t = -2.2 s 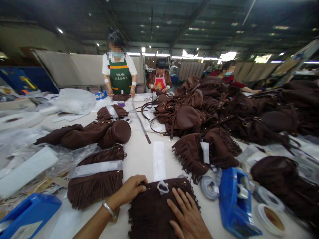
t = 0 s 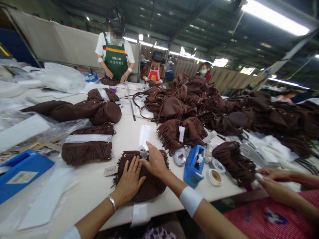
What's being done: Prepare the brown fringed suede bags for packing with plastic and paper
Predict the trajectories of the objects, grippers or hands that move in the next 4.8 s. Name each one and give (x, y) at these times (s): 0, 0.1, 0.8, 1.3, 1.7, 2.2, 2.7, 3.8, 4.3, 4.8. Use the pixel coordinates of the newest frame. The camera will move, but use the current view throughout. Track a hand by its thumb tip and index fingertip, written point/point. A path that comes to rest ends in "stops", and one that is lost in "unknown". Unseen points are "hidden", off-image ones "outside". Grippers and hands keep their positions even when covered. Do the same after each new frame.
brown fringed suede bag: (142, 176) (141, 176) (141, 176) (141, 175) (142, 175) (142, 173) (143, 166) (143, 162) (143, 162) (143, 165)
left hand: (144, 177)/(143, 163) (144, 177)/(142, 162) (143, 177)/(142, 159) (142, 177)/(140, 157) stops
right hand: (143, 159)/(147, 146) (143, 154)/(143, 147) (144, 171)/(140, 163) (142, 164)/(140, 159) (142, 166)/(141, 162) (142, 168)/(141, 161) (150, 151)/(146, 148) (139, 153)/(137, 154) (137, 153)/(135, 154) (136, 153)/(134, 155)

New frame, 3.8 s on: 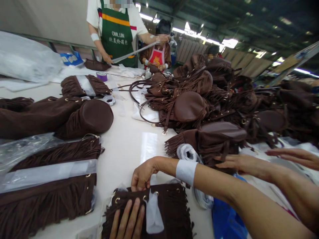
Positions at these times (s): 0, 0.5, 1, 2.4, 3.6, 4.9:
brown fringed suede bag: (149, 218) (148, 216) (148, 217) (150, 222) outside outside
right hand: (141, 193)/(137, 197) (138, 193)/(134, 198) (136, 192)/(132, 199) (165, 191)/(164, 193) (163, 188)/(164, 186) (155, 204)/(154, 213)

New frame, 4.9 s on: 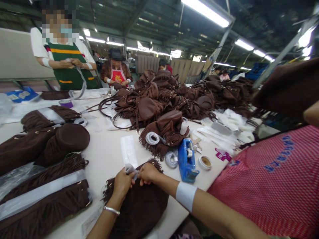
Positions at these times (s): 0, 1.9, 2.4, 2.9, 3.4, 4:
brown fringed suede bag: (137, 200) hidden (154, 167) (138, 189) (138, 196) (136, 198)

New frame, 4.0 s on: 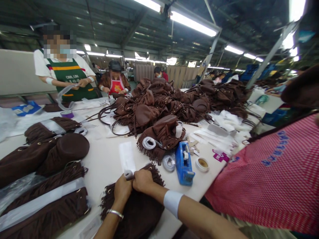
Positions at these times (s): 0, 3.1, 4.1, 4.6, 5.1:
left hand: (133, 177)/(132, 179) (134, 180)/(131, 173) (132, 196)/(135, 188) stops

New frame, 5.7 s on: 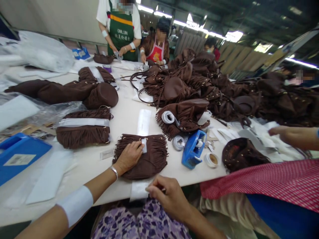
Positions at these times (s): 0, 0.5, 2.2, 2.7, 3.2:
left hand: (141, 151)/(145, 146) (144, 159)/(144, 146) stops
right hand: (150, 188)/(149, 195) (154, 203)/(157, 209) unknown

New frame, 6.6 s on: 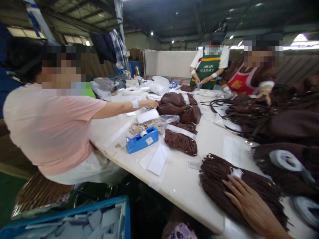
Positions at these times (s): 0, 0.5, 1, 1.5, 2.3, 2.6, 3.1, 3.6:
brown fringed suede bag: (239, 193) (239, 193) (239, 193) (239, 193) (243, 186) (243, 184) (240, 185) (245, 183)
white rectangular padding sheet: hidden hidden (196, 223) (297, 217) (256, 236) (251, 220) (255, 222) (246, 217)
right hand: (228, 198)/(221, 184) (229, 197)/(227, 184) (232, 194)/(228, 183) outside outside (259, 222)/(253, 228) (257, 218)/(255, 226) (253, 220)/(251, 222)

